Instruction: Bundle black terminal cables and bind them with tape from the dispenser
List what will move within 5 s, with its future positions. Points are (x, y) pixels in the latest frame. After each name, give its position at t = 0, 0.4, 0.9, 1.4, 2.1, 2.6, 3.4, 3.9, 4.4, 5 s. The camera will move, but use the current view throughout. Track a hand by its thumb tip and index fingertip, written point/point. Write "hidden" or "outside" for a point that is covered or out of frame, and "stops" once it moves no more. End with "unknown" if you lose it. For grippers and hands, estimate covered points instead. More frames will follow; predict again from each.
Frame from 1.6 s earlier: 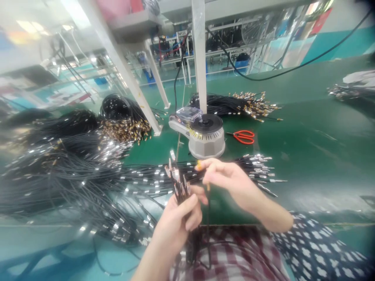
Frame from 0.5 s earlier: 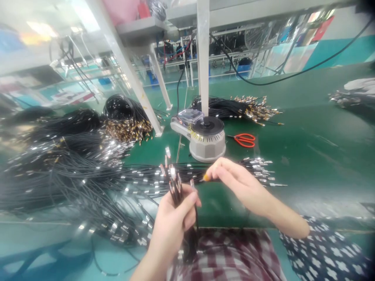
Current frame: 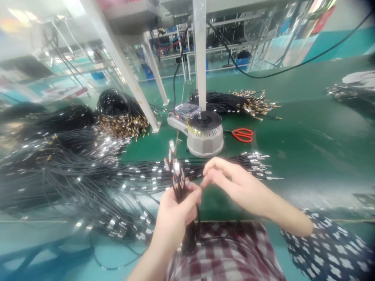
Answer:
piece of yellow tape: (202, 186) (205, 178) (200, 187) (199, 189) stops
left hand: (201, 190)/(197, 195) (200, 187)/(194, 186) (202, 192)/(195, 186) (203, 193)/(196, 187) (205, 195)/(198, 194) (202, 194)/(195, 196) (201, 191)/(194, 193) (203, 193)/(197, 195) stops
right hand: (208, 173)/(207, 183) (207, 182)/(209, 188) (202, 190)/(207, 195) (201, 189)/(206, 195) (201, 190)/(207, 196) (202, 188)/(202, 191) (203, 188)/(208, 196) (201, 188)/(206, 194) (200, 188)/(206, 193) (200, 186)/(201, 193)

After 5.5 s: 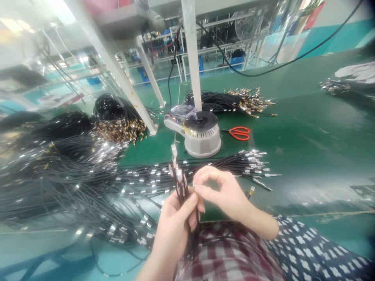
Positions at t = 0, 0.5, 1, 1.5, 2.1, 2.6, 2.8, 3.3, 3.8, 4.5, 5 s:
bundle of black terminal cables: (183, 197) (185, 198) (188, 198) (172, 195) (178, 196) (185, 197) stops
piece of yellow tape: hidden hidden hidden hidden (204, 181) (208, 198) (209, 198) (204, 190) (206, 190) (201, 190) (199, 190)
left hand: (201, 192)/(197, 197) (202, 194)/(199, 201) (202, 193)/(203, 199) (188, 185)/(190, 192) (197, 188)/(195, 191) (206, 191)/(206, 201) (207, 192)/(203, 199) (203, 190)/(200, 192) (204, 193)/(199, 196) (204, 197)/(200, 199) (199, 190)/(199, 199)
right hand: (197, 188)/(201, 194) (194, 191)/(197, 197) (197, 182)/(196, 181) (202, 180)/(204, 190) (218, 161)/(206, 168) (217, 184)/(208, 193) (218, 191)/(209, 199) (208, 189)/(209, 190) (206, 190)/(212, 194) (204, 191)/(208, 194) (202, 190)/(207, 195)

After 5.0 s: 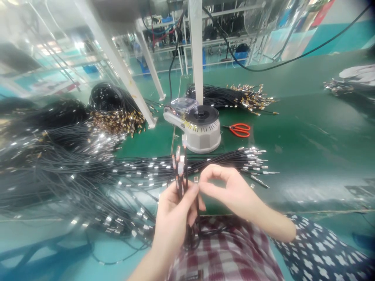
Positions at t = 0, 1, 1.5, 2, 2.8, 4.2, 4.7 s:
bundle of black terminal cables: (182, 191) (184, 190) (185, 190) (188, 188) (172, 190) (186, 197) (175, 186)
left hand: (198, 185)/(197, 194) (200, 187)/(199, 192) (202, 188)/(199, 194) (203, 186)/(206, 194) (190, 187)/(192, 186) (208, 192)/(209, 198) (185, 177)/(192, 186)
right hand: (200, 185)/(205, 190) (198, 181)/(204, 188) (197, 187)/(201, 190) (203, 177)/(200, 174) (201, 162)/(199, 173) (193, 184)/(190, 183) (194, 136)/(190, 138)

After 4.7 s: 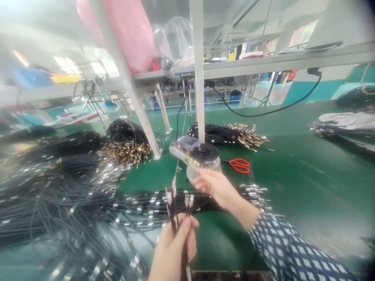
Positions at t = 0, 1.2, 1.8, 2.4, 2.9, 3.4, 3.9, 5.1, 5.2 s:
bundle of black terminal cables: (179, 227) hidden (185, 233) (172, 230) (185, 235) (180, 229) (180, 232) stops
piece of yellow tape: hidden hidden (213, 186) (212, 196) (212, 226) (202, 221) (201, 215) (199, 218) (197, 218)
piece of yellow tape: hidden hidden (218, 188) (217, 197) (222, 200) (228, 204) (226, 194) (222, 194) (221, 194)
right hand: (198, 172)/(195, 174) (203, 152)/(191, 161) (198, 205)/(198, 198) (208, 222)/(202, 214) (223, 260)/(210, 260) (204, 223)/(208, 202) (203, 218)/(209, 202) (200, 218)/(210, 205) (199, 219)/(210, 206)

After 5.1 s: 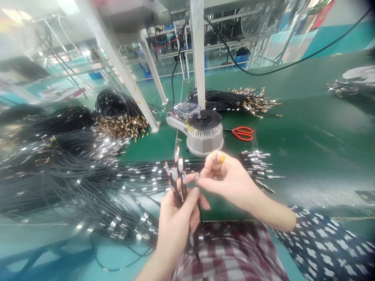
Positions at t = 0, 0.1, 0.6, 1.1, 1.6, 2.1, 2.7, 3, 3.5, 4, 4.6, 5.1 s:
bundle of black terminal cables: (180, 195) (180, 195) (176, 196) (174, 196) (173, 195) (176, 195) (177, 198) (177, 197) (188, 195) (188, 198) (181, 193) (181, 191)
piece of yellow tape: (197, 182) (196, 182) (194, 182) (191, 180) (190, 180) (190, 179) (190, 187) hidden hidden hidden hidden hidden
piece of yellow tape: (222, 158) (221, 159) (223, 159) (224, 161) (217, 162) (217, 163) (212, 164) (216, 159) (214, 189) (210, 192) (200, 188) (201, 178)
left hand: (197, 185)/(194, 176) (195, 182)/(195, 178) (199, 187)/(193, 191) (193, 185)/(188, 189) (192, 184)/(192, 188) (193, 184)/(192, 190) (195, 189)/(195, 197) (197, 191)/(201, 194) (209, 189)/(205, 181) (208, 189)/(202, 193) (200, 183)/(196, 184) (195, 182)/(194, 180)
right hand: (199, 183)/(209, 170) (198, 183)/(209, 171) (197, 178)/(208, 168) (194, 176)/(207, 167) (192, 175)/(209, 170) (192, 175)/(210, 171) (192, 184)/(201, 170) (199, 170)/(201, 162) (221, 213)/(217, 220) (208, 201)/(195, 182) (201, 189)/(202, 188) (204, 178)/(207, 183)

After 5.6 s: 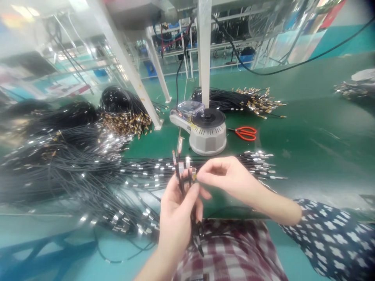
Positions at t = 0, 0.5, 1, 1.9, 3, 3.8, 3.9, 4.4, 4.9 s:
piece of yellow tape: (195, 176) (194, 177) (195, 175) (203, 175) (197, 179) (197, 177) stops
left hand: (198, 183)/(193, 172) (198, 184)/(194, 173) (186, 180)/(187, 174) (192, 175)/(192, 177) (195, 179)/(192, 184) (202, 182)/(196, 178) (203, 181)/(196, 178) (198, 177)/(195, 176) (197, 176)/(194, 177)
right hand: (194, 176)/(200, 185) (194, 175)/(200, 185) (195, 174)/(203, 182) (203, 175)/(209, 181) (201, 178)/(205, 186) (200, 175)/(206, 185) (201, 175)/(206, 185) (200, 174)/(207, 184) (201, 173)/(210, 183)

